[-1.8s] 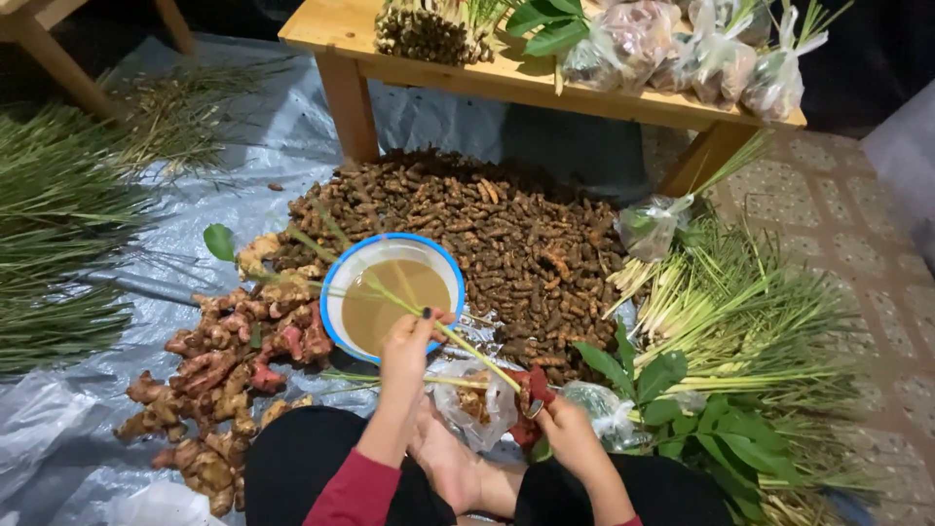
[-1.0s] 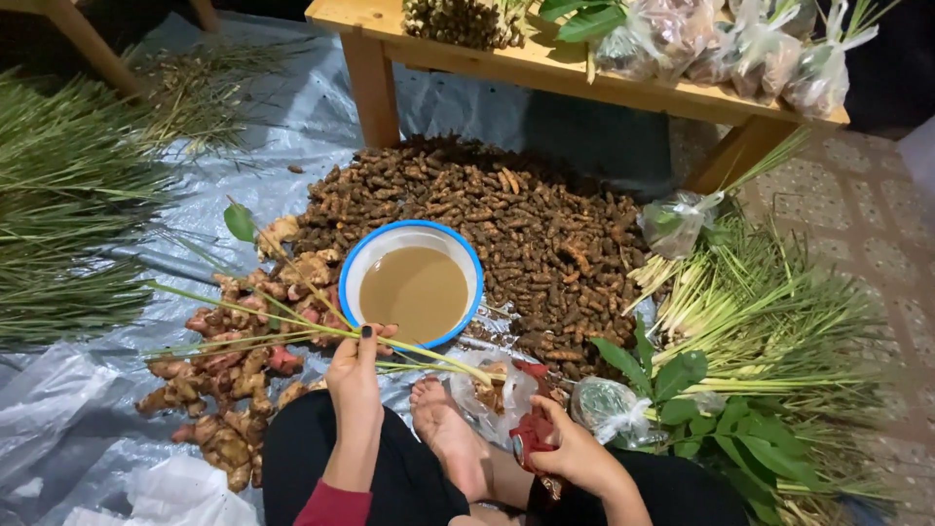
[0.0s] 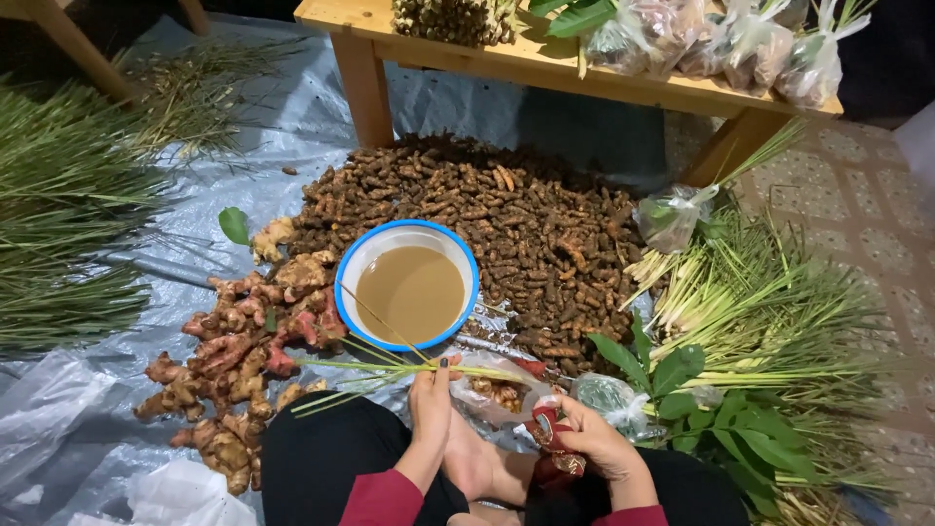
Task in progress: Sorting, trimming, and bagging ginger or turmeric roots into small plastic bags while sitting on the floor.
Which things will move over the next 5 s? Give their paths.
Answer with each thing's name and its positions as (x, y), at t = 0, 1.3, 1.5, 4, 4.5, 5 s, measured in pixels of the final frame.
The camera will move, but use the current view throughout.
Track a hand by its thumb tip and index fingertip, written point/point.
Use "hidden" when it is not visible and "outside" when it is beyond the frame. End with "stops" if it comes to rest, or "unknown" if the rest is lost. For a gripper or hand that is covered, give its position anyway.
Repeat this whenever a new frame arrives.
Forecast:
lemongrass stalk: (421, 368) (424, 339) stops
red patterned cloth: (552, 444) (567, 408) (560, 403) hidden hidden (633, 380)
open clear plastic bag of roots: (498, 393) (499, 391) (494, 387) (471, 371) stops
small turmeric root: hidden hidden hidden hidden (590, 287) (568, 331)
left hand: (444, 364)/(455, 371) (470, 402)/(456, 386) (529, 424)/(507, 396) (576, 288)/(586, 279) (586, 295)/(587, 291) (562, 341)/(565, 329)
right hand: (555, 437)/(538, 409) (587, 417)/(583, 396) (579, 421)/(570, 390) unknown

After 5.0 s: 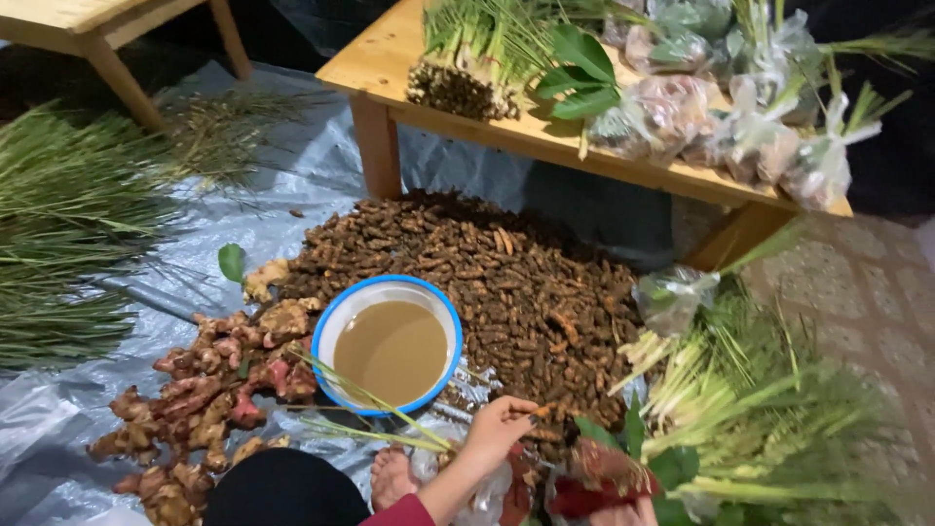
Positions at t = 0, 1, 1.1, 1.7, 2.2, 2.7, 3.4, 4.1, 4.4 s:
red patterned cloth: (602, 476) (523, 466) (523, 466) (514, 473) (521, 466) (516, 477) (515, 471) stops
small turmeric root: (538, 412) (496, 449) (494, 448) (485, 466) (494, 454) (494, 469) (495, 460) (494, 462) (492, 467)
left hand: (530, 423)/(535, 409) (490, 461)/(494, 449) (486, 464)/(490, 448) (482, 480)/(486, 470) (482, 467)/(485, 458) (484, 477)/(489, 469) (481, 470)/(483, 468) (480, 469)/(481, 468) (480, 468)/(478, 478)
right hand: (632, 480)/(601, 452) (532, 469)/(520, 468) (530, 466)/(516, 464) (525, 470)/(518, 456) (519, 479)/(523, 455) (526, 473)/(519, 464) (518, 486)/(517, 465) (530, 479)/(527, 469) (517, 491)/(519, 465)

